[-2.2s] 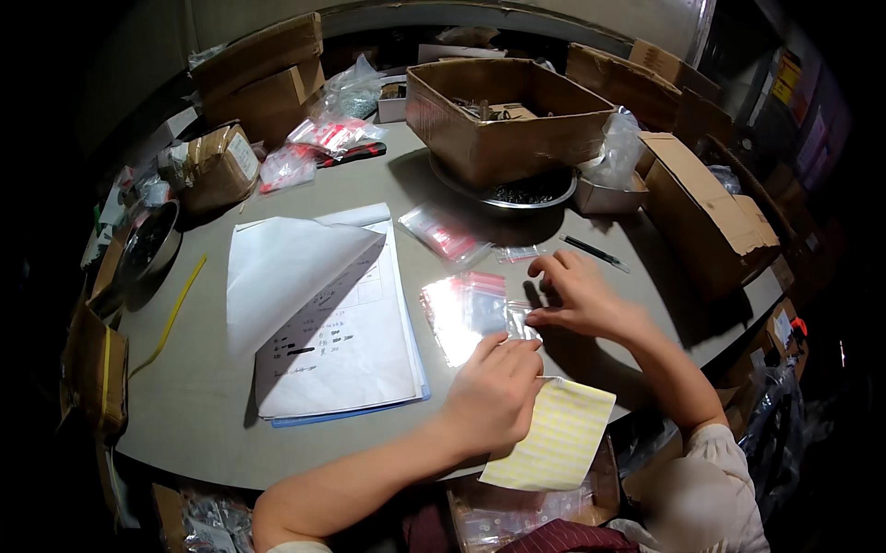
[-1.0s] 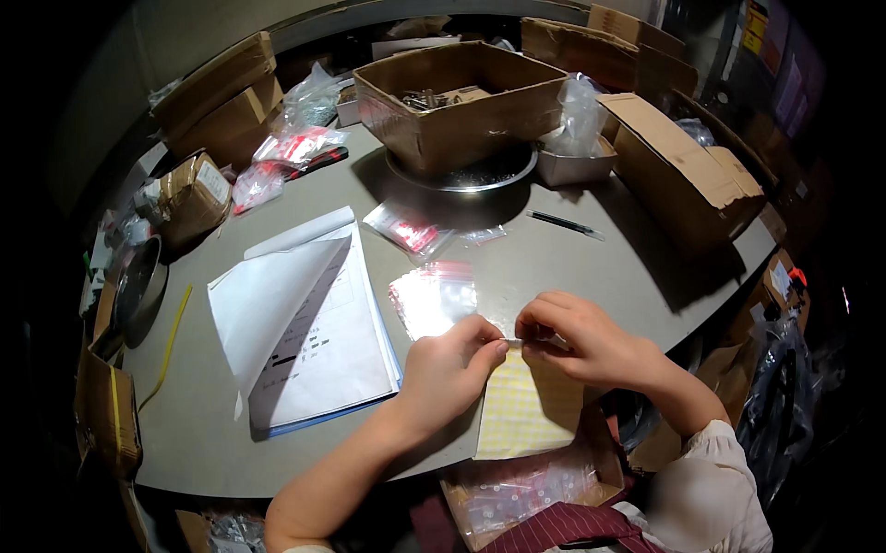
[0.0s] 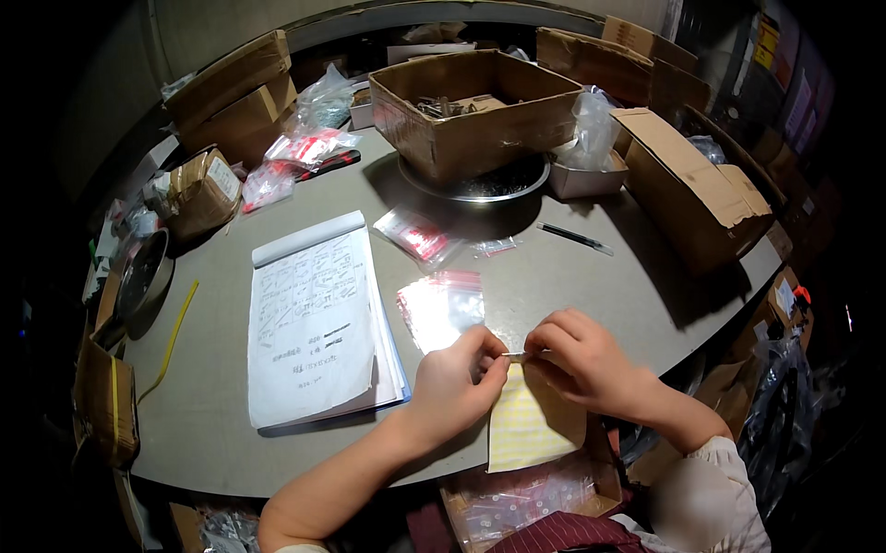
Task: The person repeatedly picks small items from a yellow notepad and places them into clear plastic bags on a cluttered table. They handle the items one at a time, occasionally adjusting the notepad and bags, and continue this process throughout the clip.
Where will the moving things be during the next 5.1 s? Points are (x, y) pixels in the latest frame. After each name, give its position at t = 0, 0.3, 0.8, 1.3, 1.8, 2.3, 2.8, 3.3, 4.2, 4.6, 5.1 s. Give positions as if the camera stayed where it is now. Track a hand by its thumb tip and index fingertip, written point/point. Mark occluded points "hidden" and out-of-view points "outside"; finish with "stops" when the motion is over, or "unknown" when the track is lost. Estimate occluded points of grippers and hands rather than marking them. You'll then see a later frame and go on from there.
yellow sticker sheet: (534, 416) (522, 413) (541, 457) (542, 444) (543, 443) (539, 445) (501, 444) (435, 427) hidden hidden hidden
small clear zip bag: hidden hidden (502, 336) (511, 308) (548, 293) (542, 301) hidden hidden hidden hidden hidden
left hand: (501, 362)/(496, 354) (495, 360)/(496, 345) (516, 410)/(524, 383) (510, 394)/(513, 365) (517, 392)/(514, 367) (505, 389)/(504, 378) (478, 379)/(478, 373) (432, 376)/(433, 334) (472, 363)/(479, 328) (477, 340)/(475, 313) (482, 330)/(477, 311)
right hand: (540, 366)/(539, 349) (555, 379)/(543, 368) (516, 333)/(521, 320) (523, 312)/(521, 296) (543, 304)/(549, 279) (560, 336)/(550, 319) (573, 474)/(570, 463) (621, 478)/(621, 478) (537, 446)/(537, 446) (535, 437)/(535, 438) (528, 442)/(528, 442)

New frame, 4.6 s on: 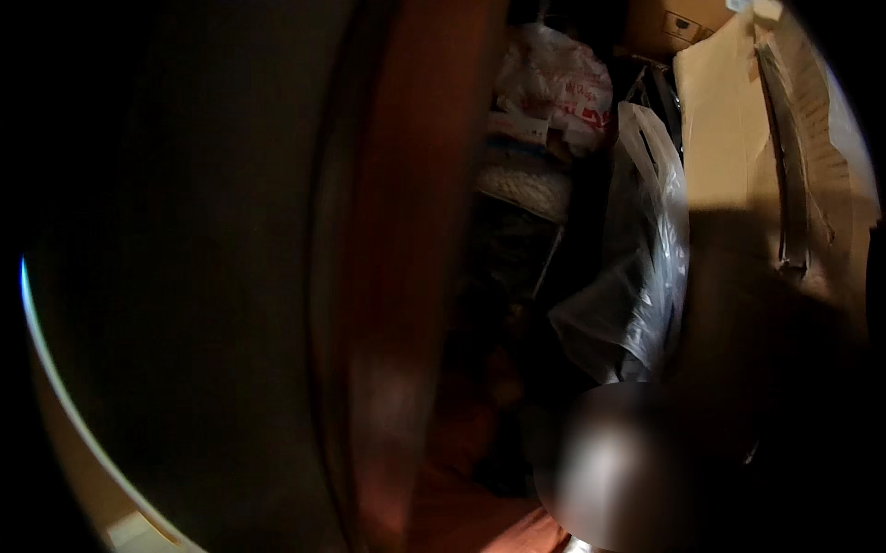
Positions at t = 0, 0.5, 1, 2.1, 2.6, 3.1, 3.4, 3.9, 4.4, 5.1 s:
small clear zip bag: hidden hidden hidden hidden hidden hidden outside (294, 535) (330, 551) (330, 551)
small clear zip bag: hidden hidden hidden hidden hidden hidden hidden hidden (290, 517) (291, 539)
right hand: (556, 323)/(558, 319) (556, 333)/(557, 328) (564, 442)/(561, 423) outside outside outside outside (292, 533)/(272, 514) (286, 521)/(260, 504) (298, 543)/(281, 539)

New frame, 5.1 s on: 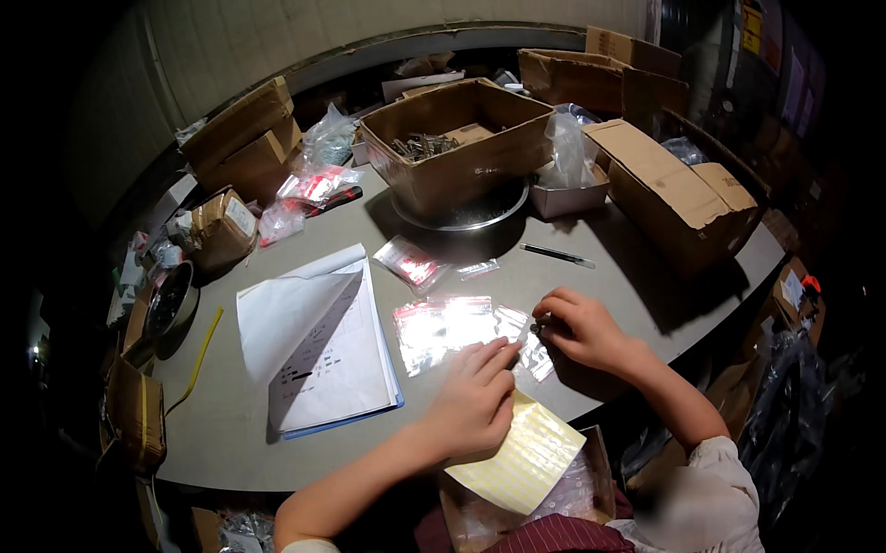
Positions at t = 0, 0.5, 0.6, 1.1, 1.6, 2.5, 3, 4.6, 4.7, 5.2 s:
yellow sticker sheet: (523, 452) (526, 459) (519, 467) (507, 476) (498, 459) (480, 456) (484, 445) (480, 432) (480, 433) (452, 433)
small clear zip bag: (536, 359) (543, 365) (546, 374) (550, 390) (551, 437) hidden hidden hidden hidden hidden
small clear zip bag: (514, 325) (513, 326) (513, 326) (509, 331) (515, 385) hidden hidden hidden hidden hidden
small clear zip bag: hidden hidden hidden hidden hidden hidden hidden (482, 326) (482, 327) (526, 385)
left hand: (507, 400)/(508, 384) (521, 408)/(526, 386) (518, 413)/(526, 392) (512, 420)/(520, 408) (454, 433)/(459, 428) (458, 448)/(450, 420) (454, 422)/(456, 411) (456, 398)/(451, 389) (456, 398)/(451, 389) (414, 403)/(420, 401)
right hand: (547, 330)/(542, 316) (545, 309)/(542, 304) (540, 303)/(535, 299) (539, 341)/(524, 336) (555, 439)/(525, 410) (505, 420)/(490, 395) (500, 417)/(494, 400) (503, 334)/(499, 323) (502, 335)/(499, 323) (541, 387)/(533, 367)

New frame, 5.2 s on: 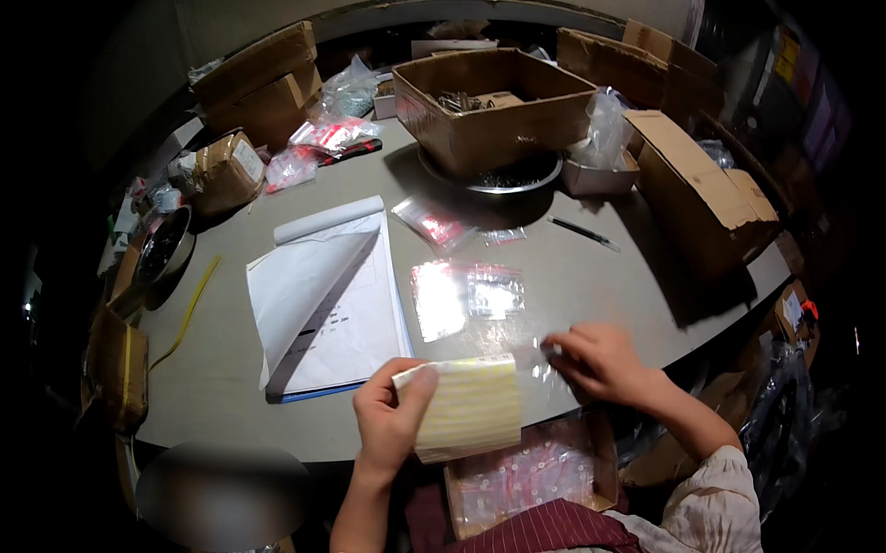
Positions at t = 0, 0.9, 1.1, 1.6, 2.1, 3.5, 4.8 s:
yellow sticker sheet: (467, 406) (486, 431) (480, 432) (478, 418) (491, 404) (491, 407) (497, 422)
small clear zip bag: hidden hidden hidden (524, 286) (520, 283) hidden (572, 295)
left hand: (429, 371)/(435, 369) (462, 392)/(458, 386) (454, 386)/(451, 384) (453, 380)/(446, 377) (457, 382)/(453, 367) (451, 380)/(449, 374) (448, 377)/(455, 365)
right hand: (557, 366)/(552, 345) (527, 399)/(510, 375) (518, 400)/(507, 385) (539, 284)/(550, 270) (524, 284)/(530, 268) (513, 283)/(528, 271) (490, 390)/(461, 358)

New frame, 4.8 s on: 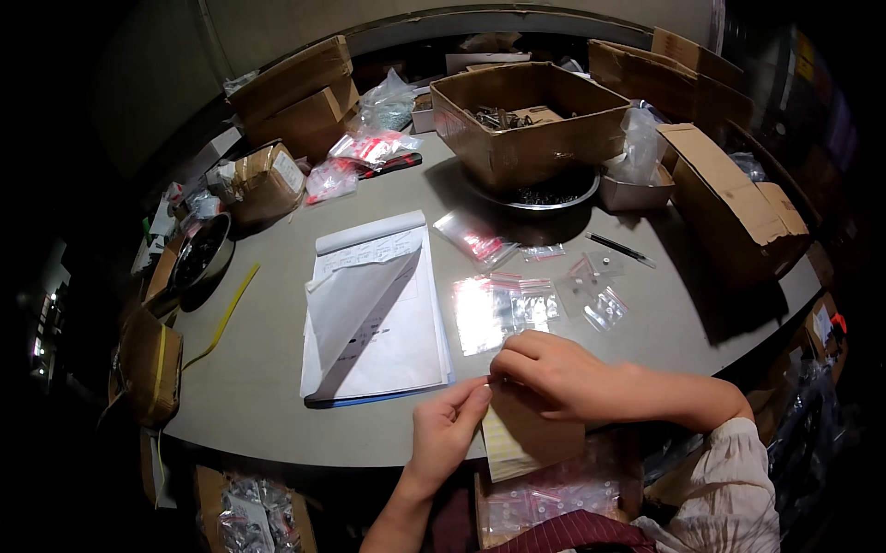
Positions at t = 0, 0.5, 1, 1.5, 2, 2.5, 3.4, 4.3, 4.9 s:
yellow sticker sheet: (530, 435) (532, 438) (527, 428) (531, 432) (558, 472) stops
small clear zip bag: hidden hidden hidden hidden (560, 360) (580, 364) (583, 352) stops
left hand: (485, 391)/(492, 378) (487, 390)/(489, 388) (491, 391)/(493, 388) (496, 390)/(497, 388) (558, 414)/(551, 401) stops
right hand: (525, 404)/(498, 372) (525, 401)/(505, 376) (553, 278)/(552, 267) (564, 284)/(566, 283) (568, 366)/(569, 359) (575, 351)/(570, 350) (542, 285)/(541, 274) (597, 263)/(578, 237) (602, 276)/(587, 260)

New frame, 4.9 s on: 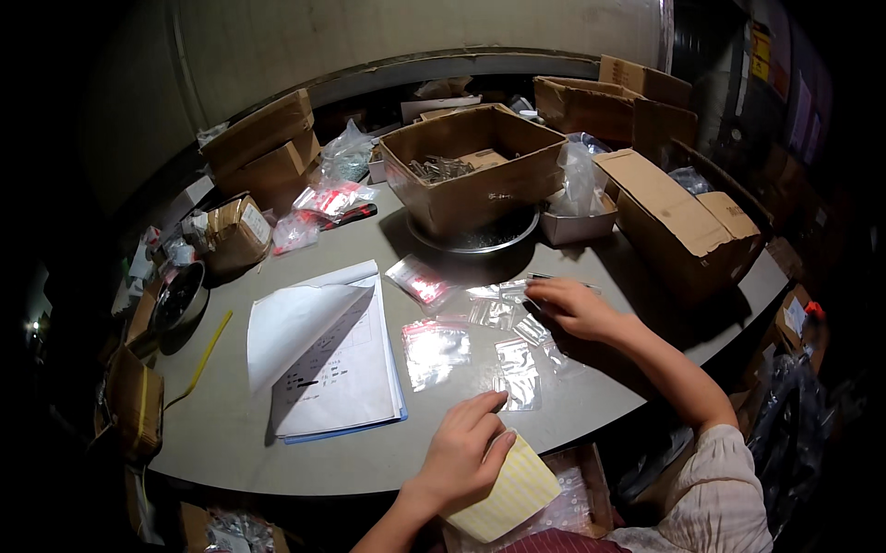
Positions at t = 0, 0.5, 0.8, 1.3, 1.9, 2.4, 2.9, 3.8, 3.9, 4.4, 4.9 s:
yellow sticker sheet: (509, 491) (511, 492) (492, 530) (490, 528) (505, 481) (495, 481) (453, 445) (456, 465) (463, 469) (480, 450) (473, 447)
small clear zip bag: (491, 312) (488, 348) (499, 427) hidden hidden hidden hidden hidden hidden hidden hidden
small clear zip bag: (518, 376) (518, 376) (519, 445) hidden hidden hidden hidden hidden hidden hidden hidden
left hand: (509, 437)/(498, 434) (509, 444)/(495, 441) (494, 497)/(485, 494) (465, 500)/(466, 494) (475, 471)/(471, 459) (469, 435)/(472, 427) (402, 437)/(407, 432) (413, 473)/(406, 458) (439, 477)/(429, 451) (472, 458)/(460, 428) (442, 427)/(441, 419)
right hand: (548, 309)/(532, 295) (528, 363)/(507, 351) (544, 457)/(527, 448) (533, 499)/(510, 482) (500, 450)/(495, 426) (491, 425)/(481, 411) (480, 337)/(481, 320) (501, 462)/(482, 435) (505, 450)/(487, 430) (514, 423)/(499, 412) (518, 419)/(521, 404)

